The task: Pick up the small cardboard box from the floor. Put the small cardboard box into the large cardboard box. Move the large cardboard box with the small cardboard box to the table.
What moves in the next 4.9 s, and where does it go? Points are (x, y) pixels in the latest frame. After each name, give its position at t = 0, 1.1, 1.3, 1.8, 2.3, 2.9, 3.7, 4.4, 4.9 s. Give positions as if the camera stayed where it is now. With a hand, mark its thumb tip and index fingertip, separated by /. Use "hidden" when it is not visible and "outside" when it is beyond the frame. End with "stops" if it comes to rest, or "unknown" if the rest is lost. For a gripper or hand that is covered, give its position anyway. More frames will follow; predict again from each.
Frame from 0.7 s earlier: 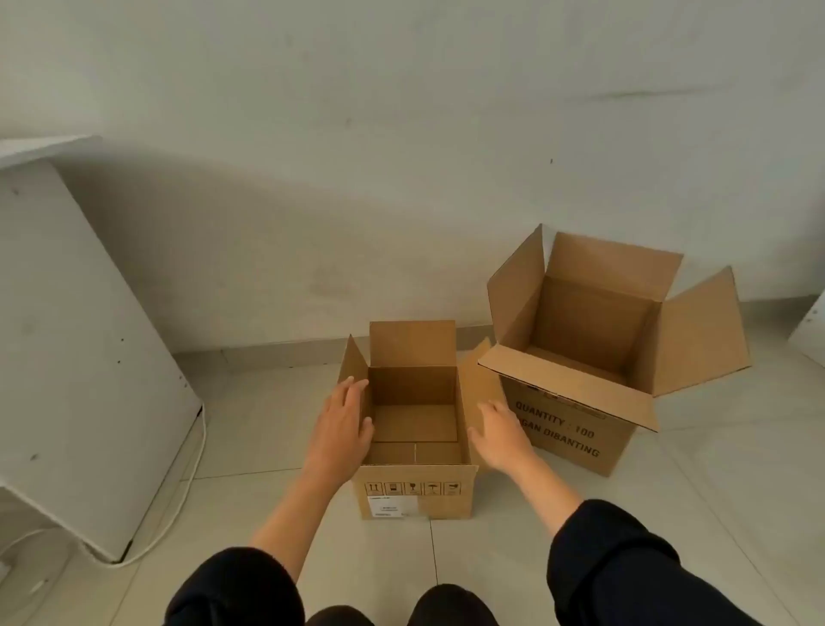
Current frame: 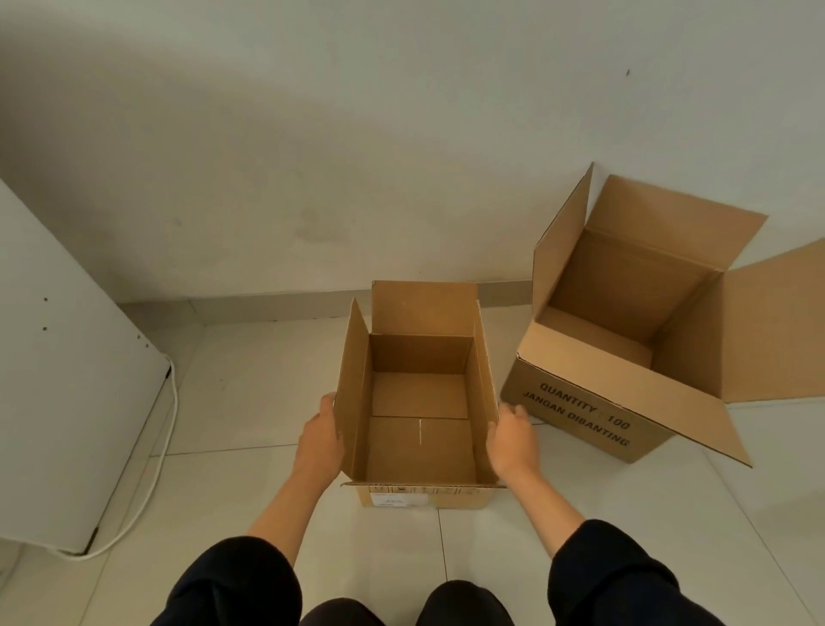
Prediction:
small cardboard box: (420, 407) (397, 207) (451, 152) (731, 96) (800, 181) (713, 269) (653, 312) (653, 312) (637, 318)
left hand: (334, 429)/(331, 393) (261, 214)/(263, 149) (294, 142)/(303, 60) (578, 45)/outside (674, 146)/(702, 86) (625, 251)/(638, 209) (631, 308)/(637, 287) (661, 387)/(645, 362) (657, 380)/(645, 343)
right hand: (495, 420)/(498, 402) (538, 232)/(557, 196) (614, 188)/(638, 148) outside outside outside (735, 336)/(746, 302) (777, 364)/(810, 329) (787, 353)/outside

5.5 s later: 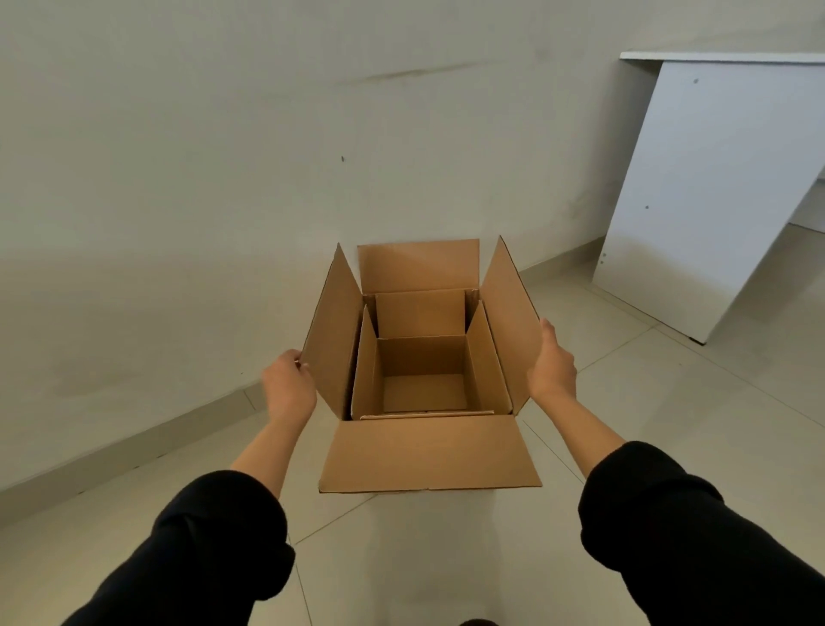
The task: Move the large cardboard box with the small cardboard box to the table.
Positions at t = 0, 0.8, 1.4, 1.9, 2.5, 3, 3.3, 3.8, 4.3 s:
small cardboard box: (424, 361) (524, 347) (564, 296) (581, 284) (630, 263) (629, 238) (641, 229) (680, 230) (718, 226)
large cardboard box: (424, 370) (521, 362) (562, 316) (578, 300) (623, 273) (626, 247) (638, 237) (679, 240) (727, 237)
left hand: (298, 364)/(302, 360) (440, 353)/(441, 356) (503, 300)/(503, 300) (522, 306)/(514, 303) (582, 301)/(571, 299) (590, 279)/(575, 279) (600, 273)/(589, 272) (648, 259)/(612, 259) (757, 274)/(725, 242)
right hand: (541, 354)/(549, 317) (624, 319)/(624, 296) (664, 295)/(667, 258) (652, 358)/(665, 362) (712, 301)/(720, 305) (712, 269)/(710, 273) (715, 252)/(715, 258) (724, 259)/(735, 258) (767, 256)/(750, 224)

